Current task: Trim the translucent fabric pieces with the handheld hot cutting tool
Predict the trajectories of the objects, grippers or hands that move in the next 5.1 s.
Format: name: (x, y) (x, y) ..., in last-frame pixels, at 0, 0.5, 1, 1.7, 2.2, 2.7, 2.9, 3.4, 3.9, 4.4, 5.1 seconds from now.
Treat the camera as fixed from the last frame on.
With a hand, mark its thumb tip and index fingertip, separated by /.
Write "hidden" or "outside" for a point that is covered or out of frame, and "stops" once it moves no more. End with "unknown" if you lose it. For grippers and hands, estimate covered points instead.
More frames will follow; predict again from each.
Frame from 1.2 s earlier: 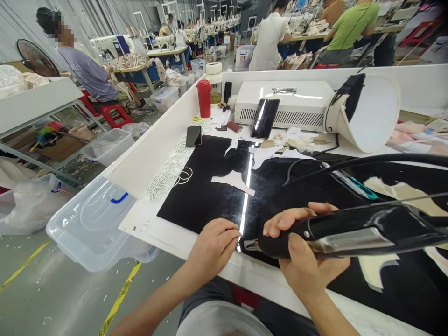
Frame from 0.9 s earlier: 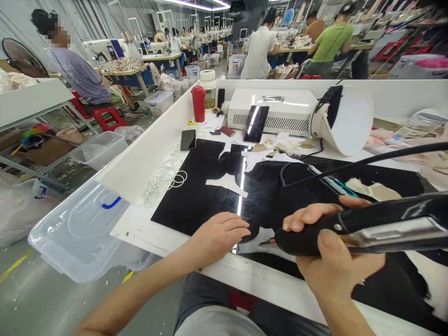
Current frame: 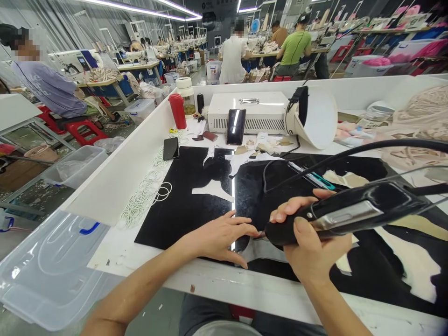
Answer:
black handheld hot cutting tool: (343, 213) (335, 213) (338, 226) (373, 229) (376, 217) (361, 210) (348, 203) (343, 203) (338, 206) (348, 216) (362, 225)
translucent fabric piece: (260, 249) (259, 249) (256, 252) (259, 240) (252, 225) (255, 234) (253, 237) (251, 234) (250, 234) (252, 236) (255, 234)
left hand: (248, 269)/(263, 238) (251, 274)/(262, 239) (250, 274)/(263, 237) (244, 257)/(248, 252) (231, 213)/(242, 213) (250, 233)/(255, 227) (262, 256)/(266, 228) (254, 261)/(261, 227) stops
right hand: (291, 214)/(316, 194) (287, 214)/(310, 196) (286, 229)/(308, 206) (313, 228)/(338, 202) (320, 216)/(351, 198) (310, 207)/(338, 191) (301, 202)/(330, 187) (297, 202)/(324, 187) (294, 206)/(317, 190) (298, 216)/(321, 196) (304, 228)/(326, 207)

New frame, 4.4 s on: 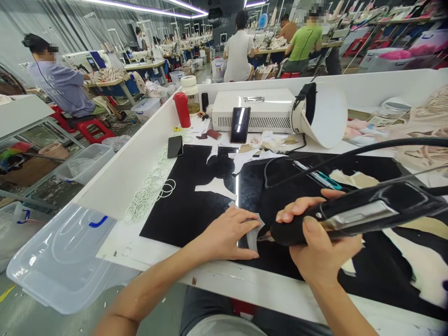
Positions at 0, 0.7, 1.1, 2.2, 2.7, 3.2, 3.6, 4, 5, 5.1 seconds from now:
black handheld hot cutting tool: (350, 214) (368, 225) (402, 217) (369, 218) (376, 218) (357, 221) (348, 226) (414, 226) (439, 231) (447, 232)
translucent fabric piece: (253, 233) (257, 231) (267, 228) (263, 229) (261, 230) (259, 229) (254, 232) (266, 232) (272, 234) (274, 235)
left hand: (258, 258)/(265, 227) (258, 258)/(264, 227) (259, 254)/(263, 244) (256, 243)/(265, 244) (250, 249)/(264, 240) (251, 252)/(264, 241) (252, 253)/(259, 246) (257, 255)/(263, 241) (263, 259)/(273, 245) (263, 258)/(273, 245)
right hand: (299, 213)/(323, 194) (305, 225)/(329, 205) (338, 210)/(371, 196) (305, 213)/(328, 196) (310, 213)/(332, 194) (296, 216)/(318, 199) (284, 223)/(306, 204) (327, 216)/(355, 199) (336, 215)/(369, 202) (347, 216)/(381, 204)

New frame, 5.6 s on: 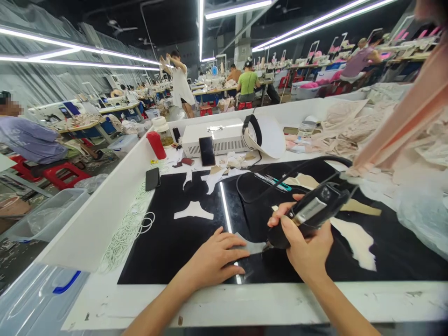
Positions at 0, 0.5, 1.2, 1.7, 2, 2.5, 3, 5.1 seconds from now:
black handheld hot cutting tool: (308, 213) (303, 217) (298, 213) (298, 211) (301, 198) stops
translucent fabric piece: (250, 246) (241, 251) (241, 252) (240, 248) (239, 247) (221, 247) (199, 210) (195, 213)
left hand: (247, 276)/(253, 258) (235, 246)/(242, 237) (235, 250)/(238, 243) (229, 245)/(233, 242) (230, 242)/(226, 241) (220, 235)/(218, 234) (195, 209)/(194, 199) (219, 236)/(224, 231)
right hand: (282, 216)/(298, 201) (276, 216)/(289, 200) (269, 213)/(285, 200) (274, 213)/(290, 199) unknown

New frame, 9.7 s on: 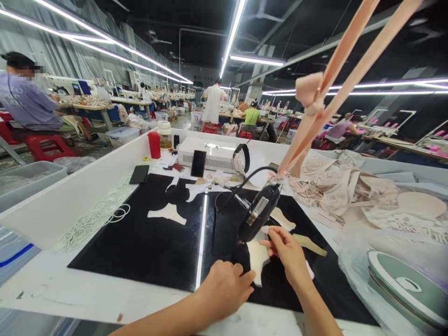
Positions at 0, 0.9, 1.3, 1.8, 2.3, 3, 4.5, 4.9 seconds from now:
translucent fabric piece: (258, 256) (241, 275) (217, 284) (203, 270) (193, 267) (201, 286) (201, 253) (201, 252)
left hand: (252, 291)/(250, 276) (231, 245)/(242, 271) (226, 266)/(225, 267) (204, 255)/(200, 259) (190, 253)/(189, 254) (200, 275)/(201, 274) (187, 257)/(195, 247) (187, 258)/(194, 249)
right hand: (268, 227)/(267, 230) (265, 271)/(250, 282) (243, 266)/(231, 266) (222, 271)/(220, 273) (213, 271)/(212, 277) (205, 270)/(205, 277) (303, 284)/(300, 282) (309, 282)/(299, 281)

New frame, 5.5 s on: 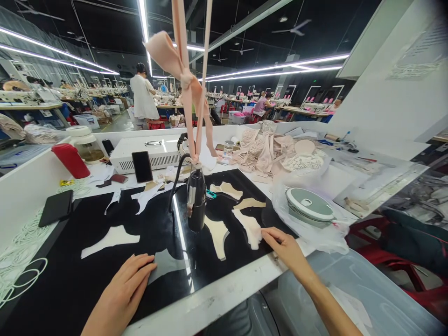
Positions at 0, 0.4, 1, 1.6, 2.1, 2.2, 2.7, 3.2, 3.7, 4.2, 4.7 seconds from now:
translucent fabric piece: (167, 263) (167, 263) (161, 271) stops
translucent fabric piece: (250, 227) (250, 227) (249, 225) (269, 202) (253, 238) (246, 242) (209, 266) (175, 287) (164, 292) (161, 292) (158, 296)
left hand: (148, 280)/(156, 266) (152, 281)/(161, 268) (247, 245)/(250, 241) (248, 247)/(247, 247) (266, 286)/(254, 238) (257, 285)/(244, 238) (196, 259)/(202, 264) (166, 276)/(168, 278) (147, 290)/(146, 294) (140, 295)/(134, 311) (134, 299)/(127, 315)
right hand: (263, 232)/(259, 237) (261, 234)/(260, 242) (263, 234)/(256, 238) (280, 194)/(270, 195) (263, 228)/(252, 228) (258, 232)/(248, 234) (225, 260)/(219, 271) (201, 263)/(195, 274) (181, 292)/(186, 289) (182, 283)/(193, 295) (183, 286)/(201, 302)

